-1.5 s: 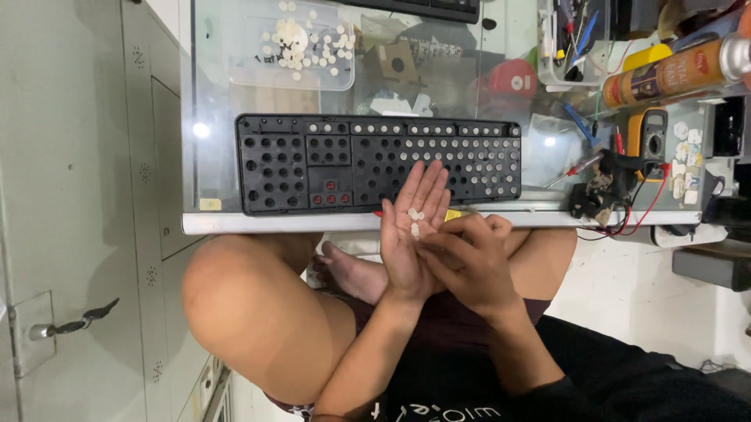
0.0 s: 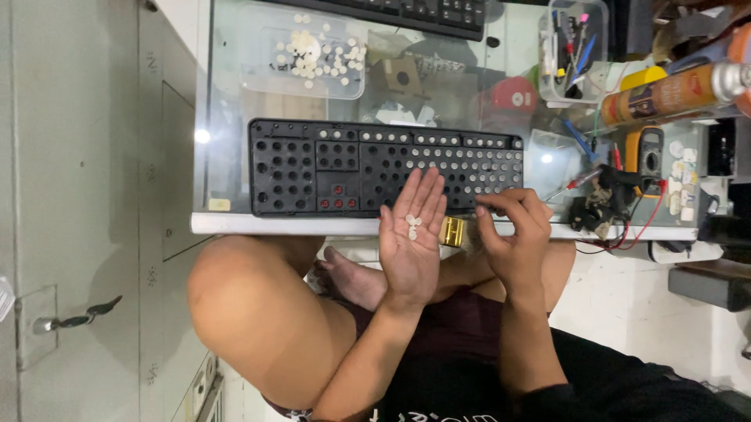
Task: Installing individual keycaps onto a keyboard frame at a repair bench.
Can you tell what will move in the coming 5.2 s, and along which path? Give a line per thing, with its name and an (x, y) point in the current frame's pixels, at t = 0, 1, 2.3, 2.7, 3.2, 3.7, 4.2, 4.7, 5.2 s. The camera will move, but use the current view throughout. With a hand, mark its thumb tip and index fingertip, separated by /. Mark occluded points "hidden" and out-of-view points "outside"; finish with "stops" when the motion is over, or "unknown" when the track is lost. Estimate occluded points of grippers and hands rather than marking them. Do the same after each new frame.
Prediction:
white rubber dome: hidden hidden (426, 227) (424, 224) (462, 190) (475, 185) (462, 179) hidden hidden
white rubber dome: hidden hidden hidden hidden (412, 224) (413, 223) (413, 225) (423, 227) (453, 181)
left hand: (380, 208)/(417, 172) (381, 208)/(414, 172) (392, 209)/(427, 174) (390, 207)/(424, 173) (374, 208)/(406, 171) (376, 207)/(408, 170) (376, 212)/(408, 173) (388, 210)/(420, 173) (368, 211)/(398, 171)
right hand: (476, 207)/(475, 200) (471, 179)/(472, 176) (428, 231)/(427, 223) (427, 228)/(430, 224) (460, 194)/(463, 191) (474, 188)/(470, 182) (469, 194)/(462, 181) (429, 236)/(429, 225) (454, 185)/(456, 182)

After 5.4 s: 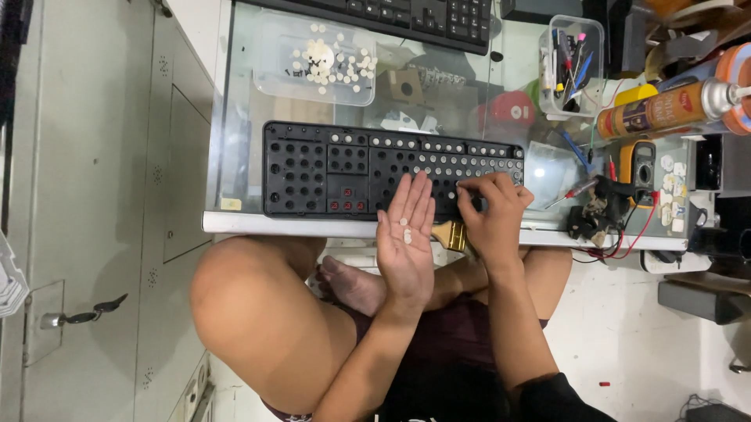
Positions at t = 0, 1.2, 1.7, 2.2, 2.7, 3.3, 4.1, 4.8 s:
handful of white rubber domes: (406, 232) (425, 238) (407, 236) (416, 236) (438, 246) (437, 243) (413, 239) (407, 241)
white rubber dome: (404, 222) (463, 215) (459, 208) hidden hidden hidden hidden hidden
white rubber dome: hidden hidden hidden (416, 232) (436, 235) (442, 227) (459, 193) (459, 187)
left hand: (378, 212)/(406, 175) (401, 210)/(430, 180) (378, 212)/(406, 175) (385, 210)/(419, 175) (413, 212)/(448, 182) (417, 207)/(449, 182) (384, 206)/(418, 174) (374, 210)/(407, 174)
right hand: (460, 187)/(460, 185) (465, 213)/(465, 213) (460, 208)/(463, 203) (443, 243)/(438, 237) (435, 238)/(437, 231) (446, 233)/(445, 224) (459, 194)/(458, 190) (459, 190)/(461, 185)

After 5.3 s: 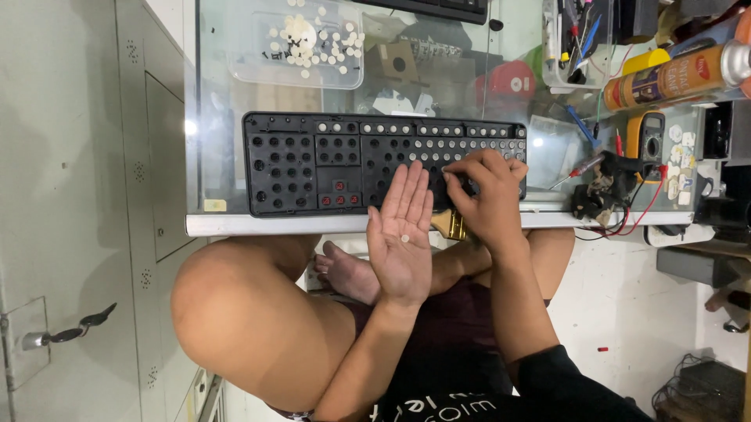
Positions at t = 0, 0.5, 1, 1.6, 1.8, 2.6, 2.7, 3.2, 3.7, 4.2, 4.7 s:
left hand: (369, 210)/(402, 167) (376, 207)/(409, 163) (349, 243)/(356, 181) (338, 247)/(347, 185) (338, 250)/(349, 188) (340, 250)/(359, 186) (343, 247)/(360, 186) (351, 234)/(367, 179) (452, 206)/(489, 185) (484, 129)/(501, 160) (406, 97)/(474, 107)
right hand: (446, 175)/(446, 171) (422, 240)/(418, 232) (447, 188)/(448, 184) (435, 171)/(433, 161) (391, 99)/(385, 76) (354, 46)/(351, 42) (356, 42)/(355, 41) (387, 46)/(386, 44) (471, 254)/(464, 245) (486, 190)/(473, 191) (451, 159)/(438, 154)

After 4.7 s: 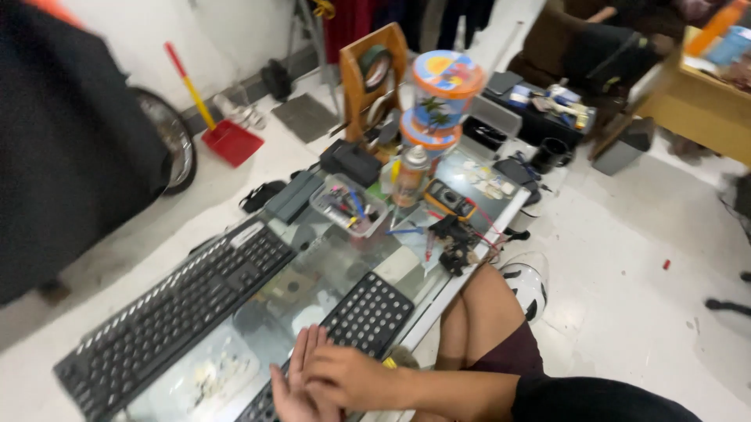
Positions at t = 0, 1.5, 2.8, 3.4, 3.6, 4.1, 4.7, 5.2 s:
handful of white rubber domes: hidden (200, 421) (217, 416) (238, 402) (240, 403) (221, 413) (209, 421) (221, 413)
white rubber dome: hidden hidden hidden (244, 395) (252, 395) (271, 374) (296, 385) hidden
left hand: (269, 365)/(305, 332) outside/(168, 367) outside/(187, 360) outside/(220, 342) outside/(221, 344) outside/(198, 356) outside/(186, 364) outside/(199, 355)
right hand: (306, 385)/(303, 384) (259, 396)/(248, 398) (303, 378)/(295, 378) (253, 393)/(242, 399) (255, 389)/(250, 389) (270, 374)/(273, 373) (302, 383)/(296, 384) (253, 408)/(248, 403)

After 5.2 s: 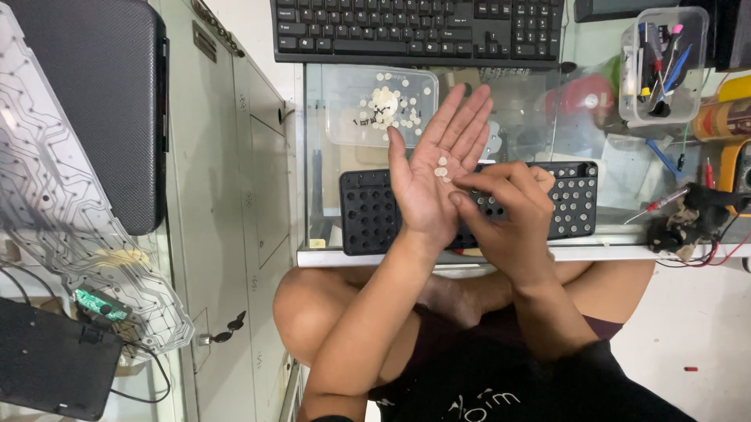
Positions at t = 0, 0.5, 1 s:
handful of white rubber domes: (442, 169) (426, 167) (403, 162)
white rubber dome: (447, 179) (475, 179) (448, 194)
left hand: (389, 127)/(463, 88) (369, 129)/(445, 89) (341, 127)/(413, 79)
right hand: (457, 189)/(461, 182) (478, 176)/(483, 181) (451, 194)/(452, 195)

